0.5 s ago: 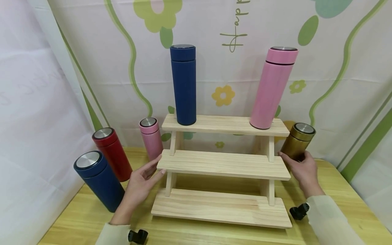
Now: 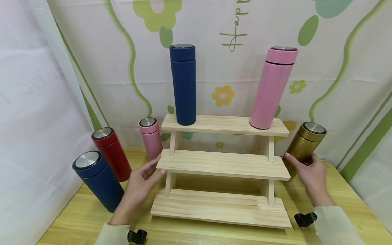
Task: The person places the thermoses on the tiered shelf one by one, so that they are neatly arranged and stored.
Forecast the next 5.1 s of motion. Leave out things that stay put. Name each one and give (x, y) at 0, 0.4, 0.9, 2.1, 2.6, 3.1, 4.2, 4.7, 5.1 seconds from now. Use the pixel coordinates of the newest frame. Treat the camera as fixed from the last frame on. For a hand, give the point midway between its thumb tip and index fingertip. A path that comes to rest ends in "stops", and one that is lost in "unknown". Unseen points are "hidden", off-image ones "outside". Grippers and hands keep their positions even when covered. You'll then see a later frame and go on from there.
gold thermos: (303, 146) (311, 152) (318, 156) (330, 150) (330, 144) (299, 137) (275, 133) stops
right hand: (297, 154) (301, 158) (306, 160) (317, 158) (314, 153) (287, 145) (267, 138) stops

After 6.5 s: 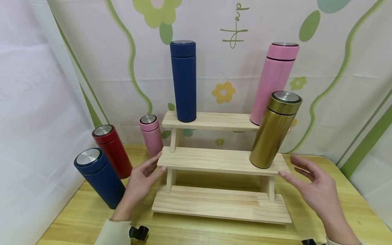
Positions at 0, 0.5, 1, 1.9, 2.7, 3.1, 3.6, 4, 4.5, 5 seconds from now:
left hand: (163, 160) (163, 160) (163, 160) (132, 146) (82, 153) (98, 160) (107, 164) (108, 165) (108, 167) (110, 169)

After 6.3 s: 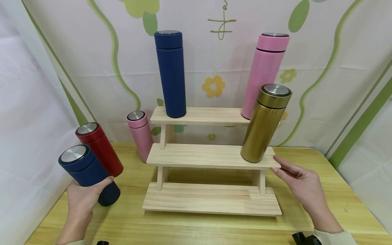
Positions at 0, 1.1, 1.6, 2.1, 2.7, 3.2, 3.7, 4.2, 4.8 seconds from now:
navy blue thermos: (89, 175) (92, 170) (106, 164) (129, 145) (150, 127) (167, 123) (170, 121) (166, 120) (166, 121)
left hand: (100, 173) (105, 168) (122, 168) (143, 147) (165, 128) (177, 125) (181, 122) (176, 122) (175, 120)

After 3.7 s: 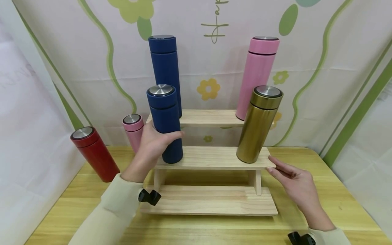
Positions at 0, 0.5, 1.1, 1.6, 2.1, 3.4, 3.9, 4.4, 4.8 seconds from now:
left hand: (176, 124) (171, 125) (171, 122) (162, 123) (135, 133) (93, 159) (88, 159) stops

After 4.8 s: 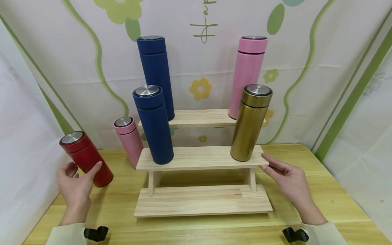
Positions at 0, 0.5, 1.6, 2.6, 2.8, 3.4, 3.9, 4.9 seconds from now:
left hand: (81, 161) (85, 161) (90, 160) (91, 161) (93, 161) (93, 161) (91, 162) (101, 166)

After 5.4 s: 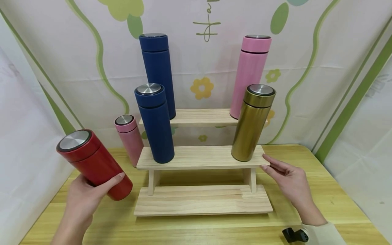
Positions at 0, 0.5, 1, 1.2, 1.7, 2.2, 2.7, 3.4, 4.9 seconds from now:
red thermos: (95, 165) (103, 167) (115, 166) (123, 166) (147, 161) (168, 165) (191, 170) (214, 173) (242, 172)
left hand: (110, 171) (118, 172) (132, 170) (139, 171) (160, 169) (180, 175) (203, 182) (223, 183) (249, 182)

